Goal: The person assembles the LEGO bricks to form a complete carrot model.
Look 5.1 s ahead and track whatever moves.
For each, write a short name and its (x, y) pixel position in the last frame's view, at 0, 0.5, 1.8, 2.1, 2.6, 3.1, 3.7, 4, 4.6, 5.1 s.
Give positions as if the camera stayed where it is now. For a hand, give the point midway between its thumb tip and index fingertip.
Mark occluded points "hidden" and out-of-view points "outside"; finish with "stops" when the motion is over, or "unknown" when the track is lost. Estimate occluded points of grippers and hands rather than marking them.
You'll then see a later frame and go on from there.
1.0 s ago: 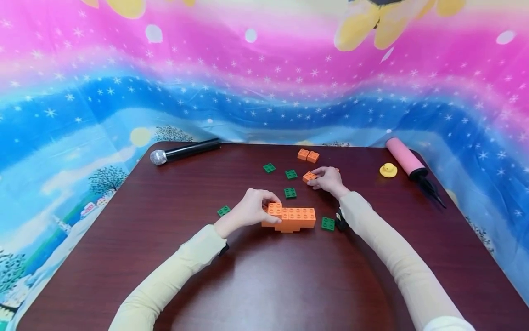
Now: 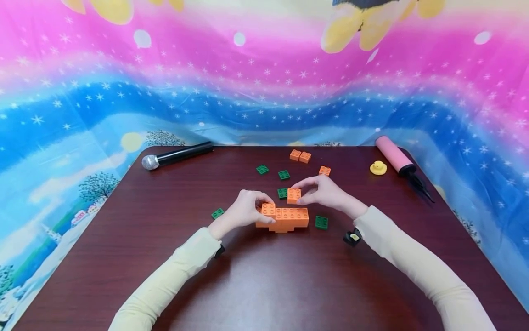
small orange LEGO brick: (293, 195) (283, 209) (282, 209) (282, 209) (282, 209) (282, 209) hidden hidden hidden hidden
small orange LEGO brick: (325, 171) (325, 171) (325, 171) (325, 171) (325, 171) (325, 171) (325, 171) (325, 171) (322, 171) (312, 171)
right hand: (290, 195) (279, 209) (276, 210) (275, 212) (275, 212) (275, 212) (306, 171) (324, 166) (319, 170) (309, 172)

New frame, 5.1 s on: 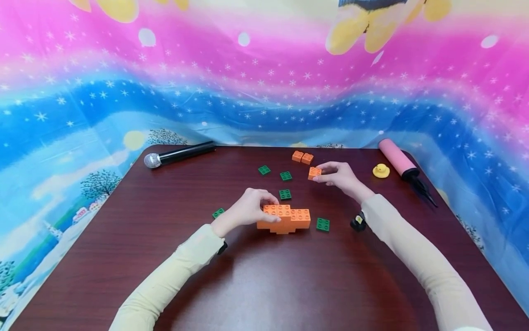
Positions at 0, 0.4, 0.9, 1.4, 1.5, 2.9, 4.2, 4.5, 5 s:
small orange LEGO brick: (315, 173) (302, 196) (298, 209) (297, 210) (297, 210) (297, 217) (298, 205) stops
right hand: (311, 173) (297, 196) (294, 209) (293, 212) (292, 212) (292, 221) (291, 209) stops

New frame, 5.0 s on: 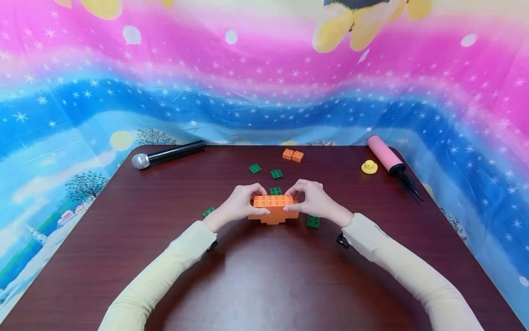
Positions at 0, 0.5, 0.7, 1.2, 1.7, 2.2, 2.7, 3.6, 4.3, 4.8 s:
small orange LEGO brick: (298, 156) (298, 156) (298, 156) (298, 156) (295, 156) (294, 156) (295, 153) (270, 187) (268, 195) (267, 196)
right hand: (281, 204) (281, 196) (288, 174) (300, 158) (295, 156) (294, 156) (296, 154) (269, 187) (266, 195) (265, 197)

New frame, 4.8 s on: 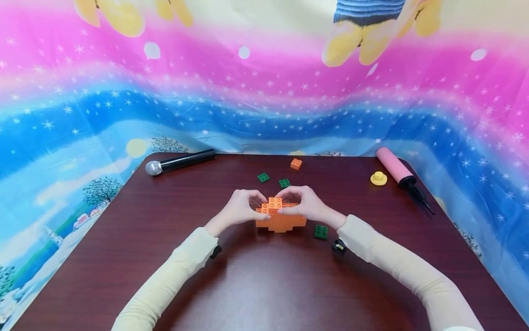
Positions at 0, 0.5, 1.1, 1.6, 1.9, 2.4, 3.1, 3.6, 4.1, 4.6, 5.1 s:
right hand: (273, 204) (272, 205) (274, 207) (273, 207) (273, 206) (273, 206) (280, 210) (286, 197) (300, 166) (297, 167) (294, 165)

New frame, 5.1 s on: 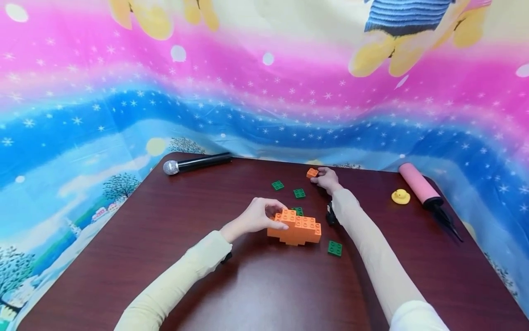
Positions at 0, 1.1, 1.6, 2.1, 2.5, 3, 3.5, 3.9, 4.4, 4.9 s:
small orange LEGO brick: (312, 174) (313, 175) (310, 182) (312, 201) (308, 211) (305, 216) stops
right hand: (311, 173) (311, 173) (307, 181) (308, 199) (304, 209) (301, 215) (298, 215) stops

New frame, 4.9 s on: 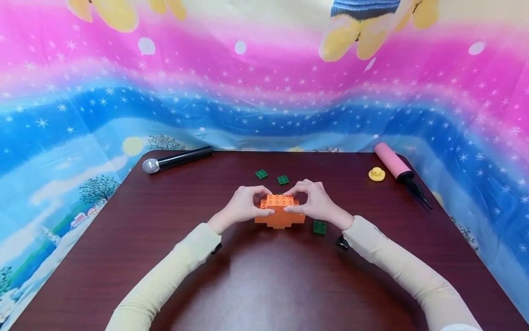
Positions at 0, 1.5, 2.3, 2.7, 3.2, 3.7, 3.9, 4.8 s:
green LEGO plate: (320, 227) (320, 227) (309, 197) (295, 198) stops
right hand: (279, 203) (315, 228) (303, 199) (290, 199) (287, 199) (288, 200) (287, 200) (279, 202)

